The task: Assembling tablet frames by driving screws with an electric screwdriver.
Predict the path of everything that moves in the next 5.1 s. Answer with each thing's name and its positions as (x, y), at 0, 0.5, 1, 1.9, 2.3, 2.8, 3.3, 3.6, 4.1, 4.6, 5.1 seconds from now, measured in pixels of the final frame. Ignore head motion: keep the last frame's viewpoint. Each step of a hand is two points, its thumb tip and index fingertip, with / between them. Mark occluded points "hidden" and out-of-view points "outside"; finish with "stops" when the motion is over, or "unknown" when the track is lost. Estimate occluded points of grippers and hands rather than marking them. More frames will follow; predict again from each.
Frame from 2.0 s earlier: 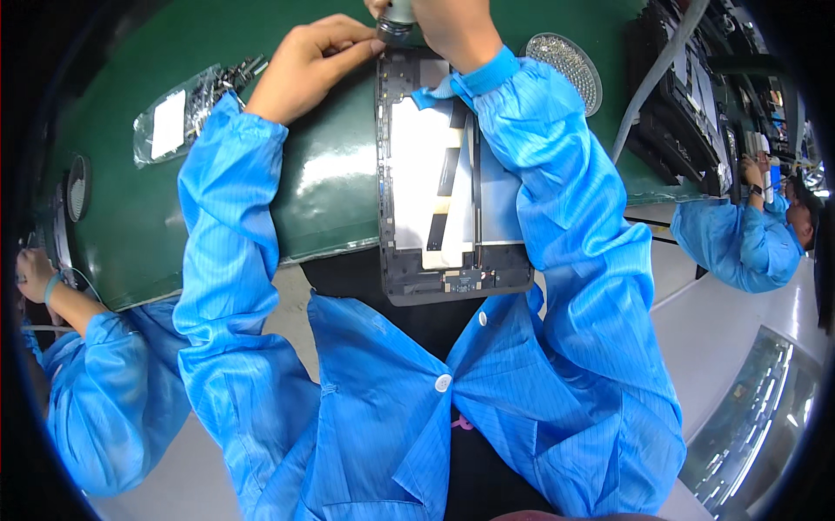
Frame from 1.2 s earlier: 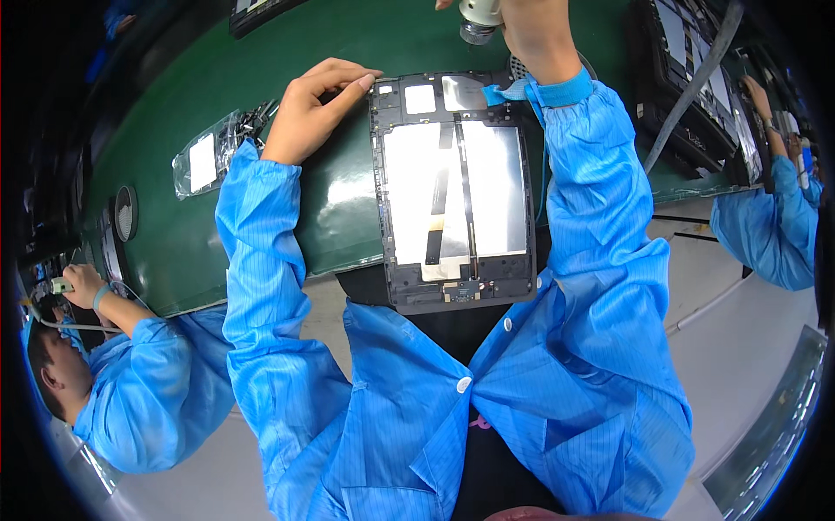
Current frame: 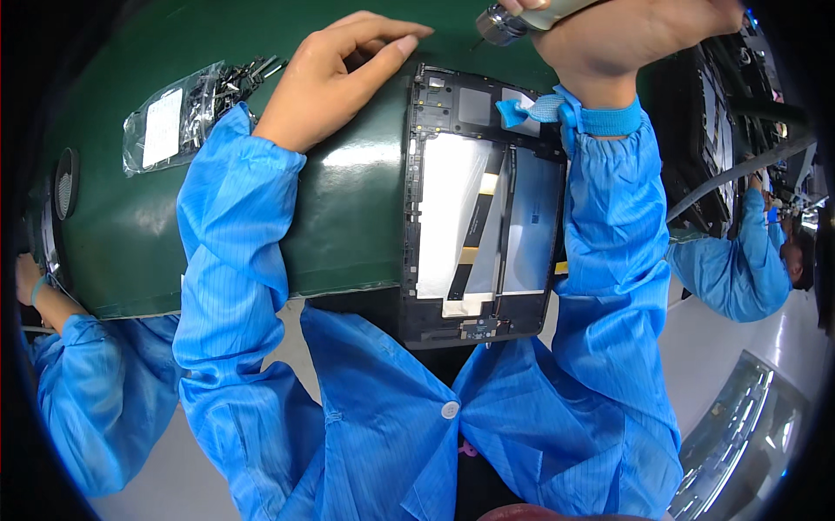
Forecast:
pale electric screwdriver: (535, 13) outside (687, 24) (695, 51) (756, 209) (753, 134) (721, 62) (719, 70) (718, 87) (701, 72) (783, 254)
black tablet frame with silver panel: (483, 211) (483, 211) (483, 211) (483, 211) (483, 211) (483, 211) (441, 192) outside outside stops
black tablet frame with silver panel: outside outside outside outside (690, 87) (729, 116) stops
black tablet frame with silver panel: hidden outside outside outside outside outside outside outside outside outside (450, 143)
left hand: (410, 54)/(420, 45) (434, 72)/(435, 76) unknown

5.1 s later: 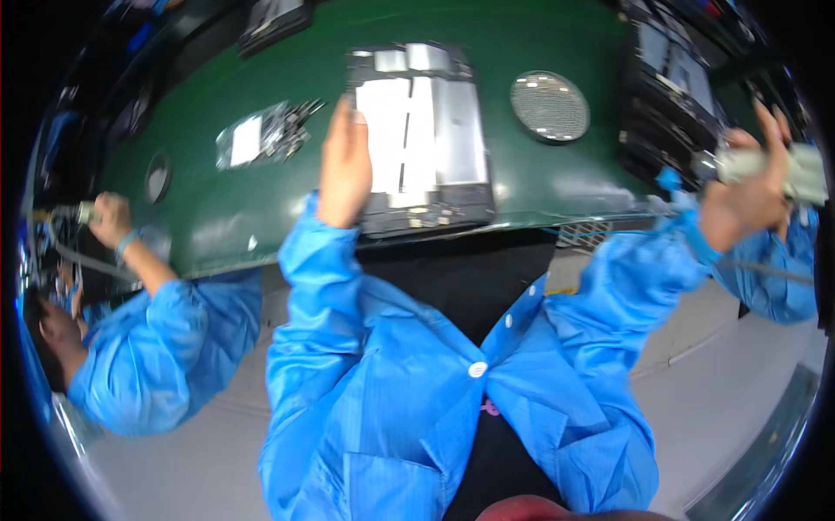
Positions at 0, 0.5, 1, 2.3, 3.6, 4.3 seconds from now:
pale electric screwdriver: (763, 169) (742, 110) (779, 146) (582, 18) (619, 75) (665, 114)
black tablet frame with silver panel: (675, 68) (675, 68) (675, 68) (675, 68) (703, 102) hidden
black tablet frame with silver panel: (417, 138) (444, 154) stops
small thin flex part: hidden hidden hidden (385, 46) hidden outside
left hand: (360, 116)/(349, 98) (386, 127)/(371, 113) (309, 103)/(306, 97) (379, 44)/(380, 38) (656, 26)/(656, 27) outside
right hand: (766, 130)/(755, 107) (772, 94)/(758, 80) unknown

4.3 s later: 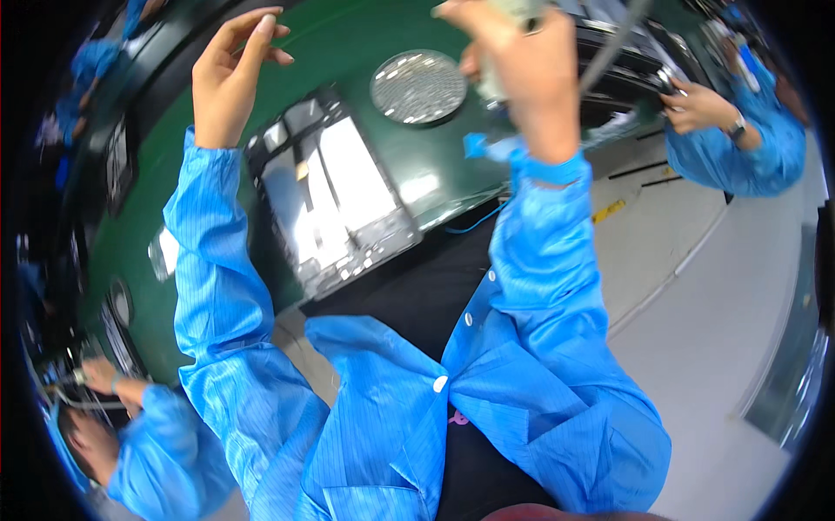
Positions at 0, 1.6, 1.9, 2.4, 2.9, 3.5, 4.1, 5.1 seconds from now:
pale electric screwdriver: (509, 33) (420, 77) (416, 81) (419, 81) (389, 64) (245, 172) (239, 180) (249, 165)
black tablet frame with silver panel: (329, 193) (329, 193) (329, 193) (329, 193) (358, 219) (358, 227) (350, 230) (325, 237)
small thin flex part: (277, 18) (217, 139) (215, 139) (228, 133) (274, 151) (280, 156) (280, 163) (278, 163)
left hand: (269, 26)/(276, 12) (211, 154)/(208, 142) (211, 156)/(205, 143) (220, 147)/(215, 135) (258, 161)/(265, 150) (259, 173)/(266, 165) (271, 173)/(274, 164) (268, 170)/(272, 170)
right hand: (456, 6)/(453, 13) (393, 30)/(383, 41) (387, 31)/(379, 42) (386, 28)/(377, 28) (352, 17)/(338, 30) (181, 127)/(187, 136) (177, 147)/(184, 158) (193, 127)/(200, 139)

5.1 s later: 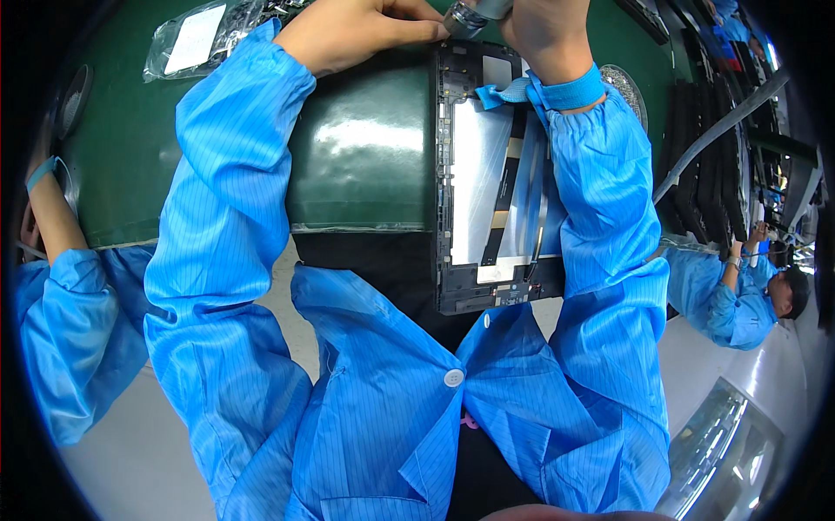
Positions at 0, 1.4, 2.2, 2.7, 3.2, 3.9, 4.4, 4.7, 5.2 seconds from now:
pale electric screwdriver: (475, 13) outside (716, 78) (689, 56) (709, 42) (709, 45) (663, 80) (666, 96) (707, 119)
black tablet frame with silver panel: (500, 180) (487, 167) outside hidden hidden hidden hidden hidden hidden
black tablet frame with silver panel: hidden hidden hidden outside outside (491, 146) stops
small thin flex part: hidden hidden hidden hidden hidden (298, 11) outside outside outside
left hand: (433, 34)/(428, 37) (444, 232)/(405, 194) unknown
right hand: outside outside (675, 42)/(673, 25) (660, 37)/(666, 17) (676, 14)/(674, 7) (679, 18)/(674, 9) (674, 22)/(666, 22) (677, 54)/(669, 46) (727, 92)/(719, 72)

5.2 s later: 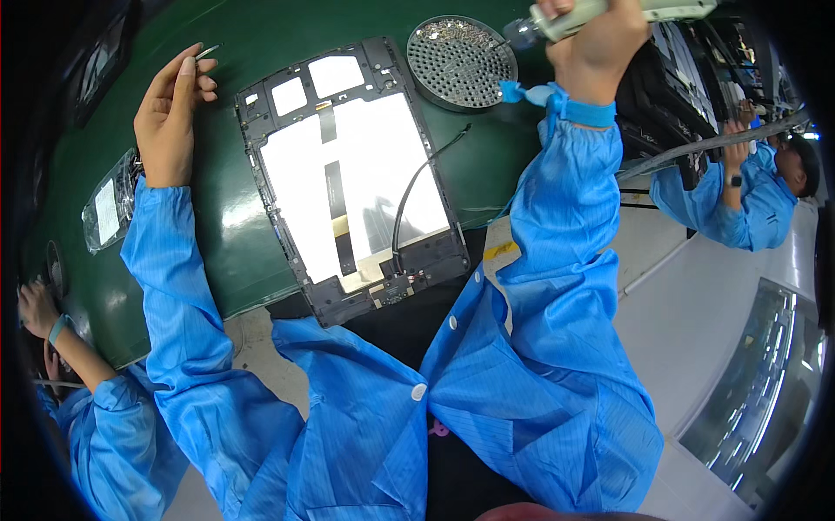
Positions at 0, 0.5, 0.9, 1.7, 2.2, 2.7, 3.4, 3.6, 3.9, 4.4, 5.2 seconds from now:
pale electric screwdriver: (587, 13) (508, 41) (499, 46) (495, 52) (486, 50) (554, 19) (237, 50) (233, 63) (244, 61) (243, 80) (240, 79)
black tablet frame with silver panel: (350, 180) (350, 180) (350, 180) (350, 180) (350, 180) (350, 180) (363, 180) (360, 181) (370, 179) stops
small thin flex part: (205, 53) (201, 49) (196, 50) (201, 48) (201, 45) (221, 46) (277, 75) (273, 81) (283, 74) hidden hidden
left hand: (192, 66)/(197, 46) (190, 67)/(196, 48) (186, 71)/(192, 56) (191, 70)/(192, 54) (189, 68)/(192, 52) (202, 66)/(206, 54) (258, 85)/(261, 70) (260, 85)/(262, 71) (258, 86)/(261, 78) stops
right hand: outside outside outside outside outside outside outside outside/(173, 14) outside/(187, 6) outside/(185, 12) (170, 3)/(185, 30)

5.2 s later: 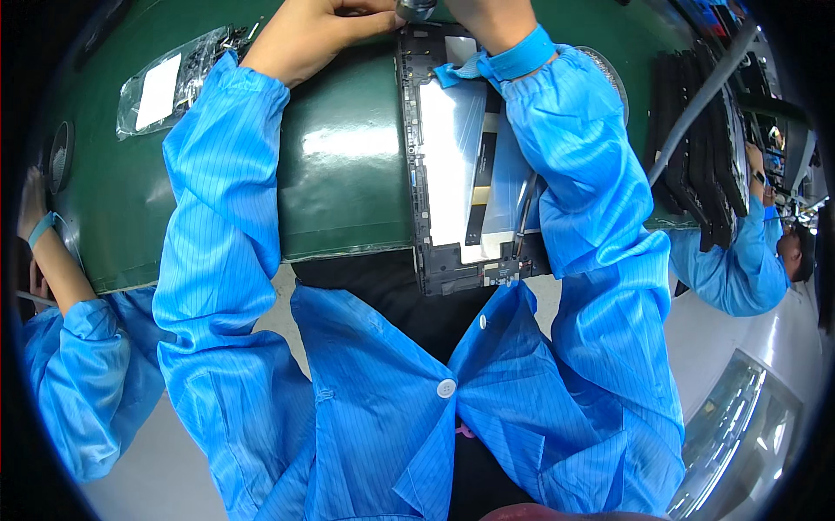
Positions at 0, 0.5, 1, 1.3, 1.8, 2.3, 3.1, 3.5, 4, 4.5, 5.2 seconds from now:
pale electric screwdriver: (416, 8) outside (708, 9) (694, 29) (692, 41) (674, 33) (675, 17) (679, 11) (672, 23) (638, 70) (650, 75)
black tablet frame with silver panel: (470, 162) (473, 162) (470, 90) outside outside outside hidden hidden hidden hidden hidden
black tablet frame with silver panel: hidden hidden outside outside outside outside (460, 153) stops
small thin flex part: hidden hidden hidden hidden hidden hidden hidden hidden (212, 18) outside outside
left hand: (382, 24)/(383, 20) (416, 140)/(358, 140) (411, 108)/(380, 118) outside outside unknown
right hand: outside outside outside outside (639, 2)/outside (626, 6)/(631, 0) outside outside outside (665, 9)/outside (669, 27)/(653, 19)

